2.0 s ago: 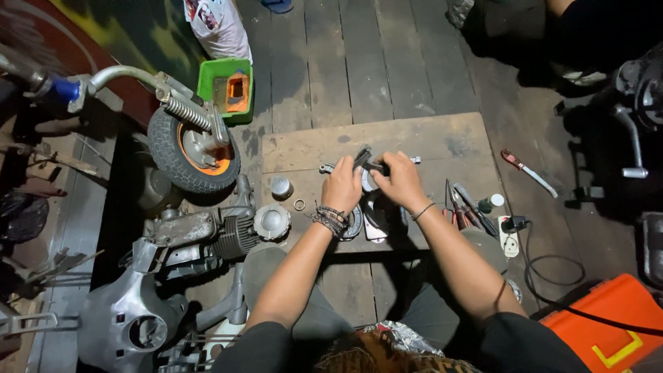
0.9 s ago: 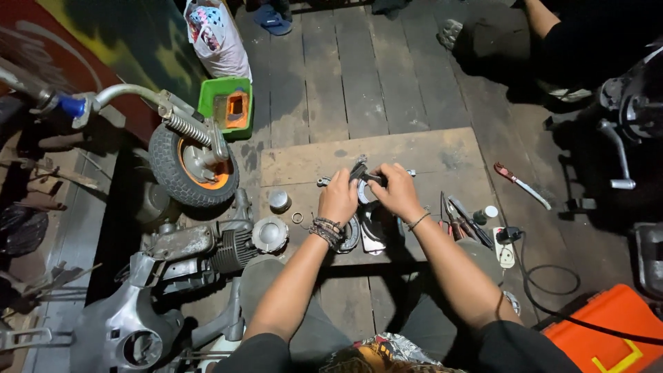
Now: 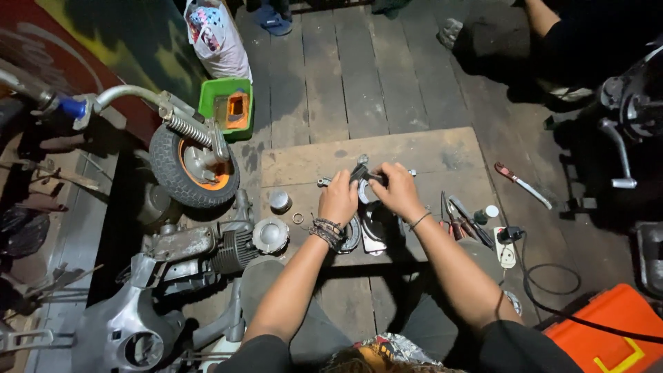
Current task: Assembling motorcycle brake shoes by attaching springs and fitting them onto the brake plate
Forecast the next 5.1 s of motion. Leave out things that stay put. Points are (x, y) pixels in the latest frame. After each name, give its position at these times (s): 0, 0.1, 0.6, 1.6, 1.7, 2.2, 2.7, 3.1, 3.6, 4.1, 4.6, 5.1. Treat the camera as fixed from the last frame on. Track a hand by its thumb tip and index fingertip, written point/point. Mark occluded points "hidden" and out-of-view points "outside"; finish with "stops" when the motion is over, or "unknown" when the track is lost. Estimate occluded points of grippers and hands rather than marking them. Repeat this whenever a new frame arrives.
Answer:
curved metal brake shoe: (357, 172) (357, 172) (356, 172) (355, 173) (355, 174) (343, 166) (336, 165) (335, 167) (337, 163) (355, 180) (354, 177) (359, 180)
dark piece of sandpaper: (374, 178) (368, 183) (367, 184) (368, 185) (369, 184) (356, 176) (354, 172) (355, 174) (377, 153) (365, 171) stops
left hand: (356, 182)/(349, 186) (356, 181)/(348, 186) (355, 182)/(348, 185) (355, 184)/(348, 186) (355, 185)/(347, 188) (351, 176)/(355, 168) (354, 178)/(351, 168) (357, 179)/(354, 179) (346, 175)/(345, 171) (367, 192)/(348, 170) (365, 193)/(342, 169) (367, 198)/(350, 172)
right hand: (370, 186)/(374, 177) (365, 192)/(368, 182) (365, 193)/(368, 183) (368, 193)/(371, 184) (370, 191)/(372, 182) (369, 178)/(369, 174) (366, 182)/(365, 178) (357, 193)/(362, 183) (383, 167)/(388, 162) (368, 179)/(369, 172) (372, 179)/(370, 175) (375, 182)/(373, 180)

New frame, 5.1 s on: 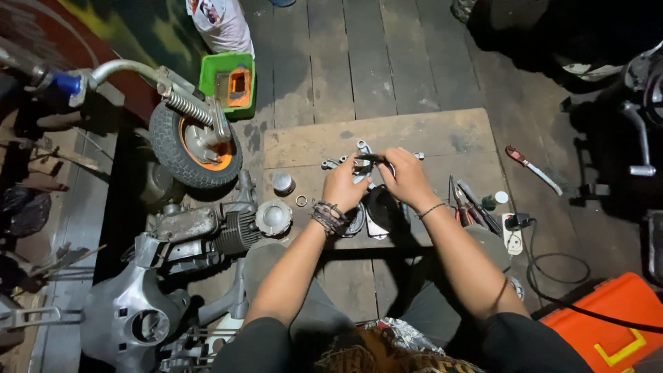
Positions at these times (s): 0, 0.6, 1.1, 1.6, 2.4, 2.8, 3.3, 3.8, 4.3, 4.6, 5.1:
dark piece of sandpaper: (373, 157) (385, 155) (385, 149) (386, 150) (385, 151) (383, 154) (385, 155) (389, 150) (382, 158) stops
right hand: (381, 165)/(379, 163) (388, 164)/(391, 164) (394, 158)/(391, 155) (391, 159)/(394, 159) (392, 161)/(393, 160) (388, 163)/(386, 158) (387, 161)/(388, 162) (395, 159)/(397, 160) (388, 165)/(391, 168) (388, 165)/(393, 169) (387, 164)/(389, 165)

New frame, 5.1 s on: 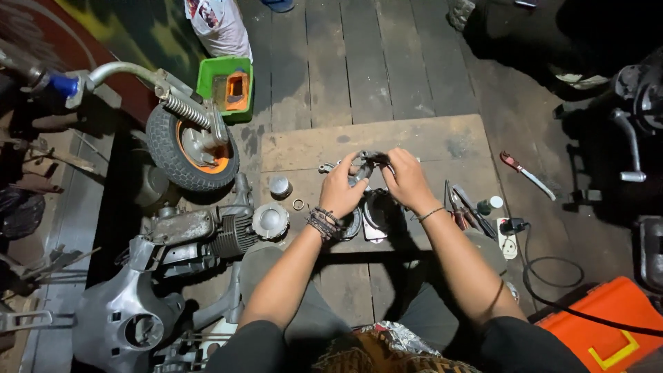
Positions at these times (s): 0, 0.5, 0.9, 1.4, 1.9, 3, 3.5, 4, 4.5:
left hand: (366, 182)/(357, 155) (365, 185)/(361, 156) (368, 187)/(364, 157) (366, 187)/(362, 157) (357, 185)/(364, 156) (368, 183)/(368, 164) (369, 184)/(365, 156) (365, 180)/(359, 157) (371, 186)/(367, 161)
right hand: (385, 167)/(387, 169) (390, 165)/(388, 169) (388, 168)/(388, 167) (386, 169)/(389, 168) (382, 173)/(384, 170) (383, 170)/(378, 142) (388, 168)/(382, 141) (387, 167)/(378, 144) (383, 171)/(374, 149)

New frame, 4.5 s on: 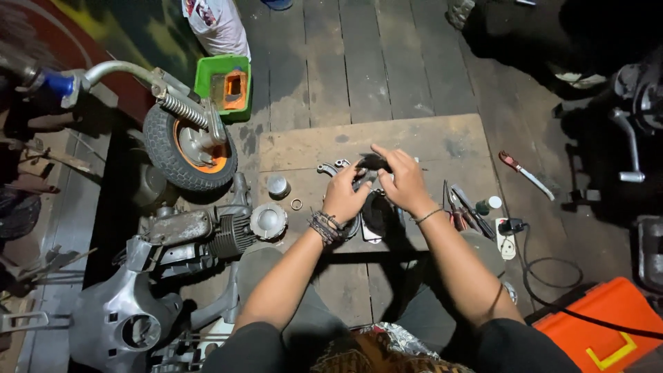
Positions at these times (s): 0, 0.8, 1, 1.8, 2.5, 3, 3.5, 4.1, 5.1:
curved metal brake shoe: (362, 176) (363, 176) (358, 170) (356, 168) (361, 174) (358, 170) (359, 172) (359, 171) (358, 160)
left hand: (369, 185)/(366, 160) (368, 185)/(366, 159) (364, 180)/(358, 155) (362, 178)/(357, 152) (368, 183)/(363, 158) (364, 178)/(357, 155) (365, 180)/(360, 158) (365, 178)/(363, 158) (367, 165)/(366, 160)

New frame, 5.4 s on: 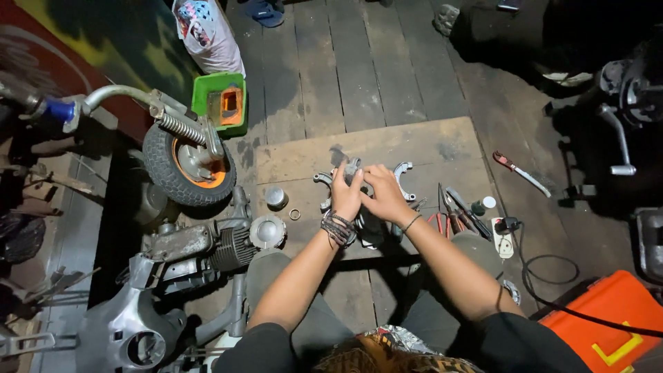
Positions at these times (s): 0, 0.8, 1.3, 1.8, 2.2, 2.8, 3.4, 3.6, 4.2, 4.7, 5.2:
curved metal brake shoe: (352, 171) (379, 167) (384, 164) (375, 177) (379, 176) (387, 166) (383, 171) (385, 165) (392, 164) (389, 168) (381, 171)
dark piece of sandpaper: (366, 188) (367, 172) (365, 164) (365, 163) (361, 166) (365, 162) (371, 162) (370, 164) (368, 166) (373, 170) (382, 179)
left hand: (363, 171)/(348, 161) (362, 180)/(359, 150) (361, 171)/(367, 154) (358, 170)/(363, 150) (364, 169)/(358, 155) (368, 162)/(364, 152) (371, 168)/(372, 155) (370, 170)/(371, 157) (368, 170)/(369, 160) (373, 174)/(375, 163) (378, 180)/(384, 170)
right hand: (353, 193)/(355, 183) (387, 154)/(379, 169) (393, 150)/(382, 168) (378, 157)/(371, 171) (381, 161)/(376, 174) (392, 159)/(384, 159) (385, 162)/(378, 172) (390, 156)/(383, 169) (402, 150)/(397, 164) (399, 153)/(392, 166) (389, 159)/(387, 170)

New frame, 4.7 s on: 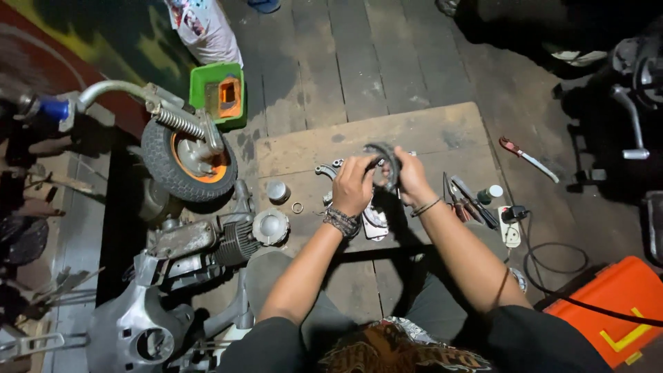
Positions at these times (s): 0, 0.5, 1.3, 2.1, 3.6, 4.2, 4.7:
dark piece of sandpaper: (374, 164) (382, 173) (383, 175) (379, 171) (371, 166) (365, 167) (359, 171)
left hand: (374, 168)/(376, 157) (379, 174)/(385, 164) (377, 178)/(383, 168) (373, 176)/(378, 166) (368, 171)/(368, 162) (365, 171)/(365, 160) (359, 166)/(356, 155)
right hand: (400, 146)/(393, 159) (390, 153)/(387, 164) (389, 155)/(385, 161) (387, 152)/(383, 146) (396, 156)/(388, 139) (382, 163)/(371, 154) (395, 155)/(384, 144)

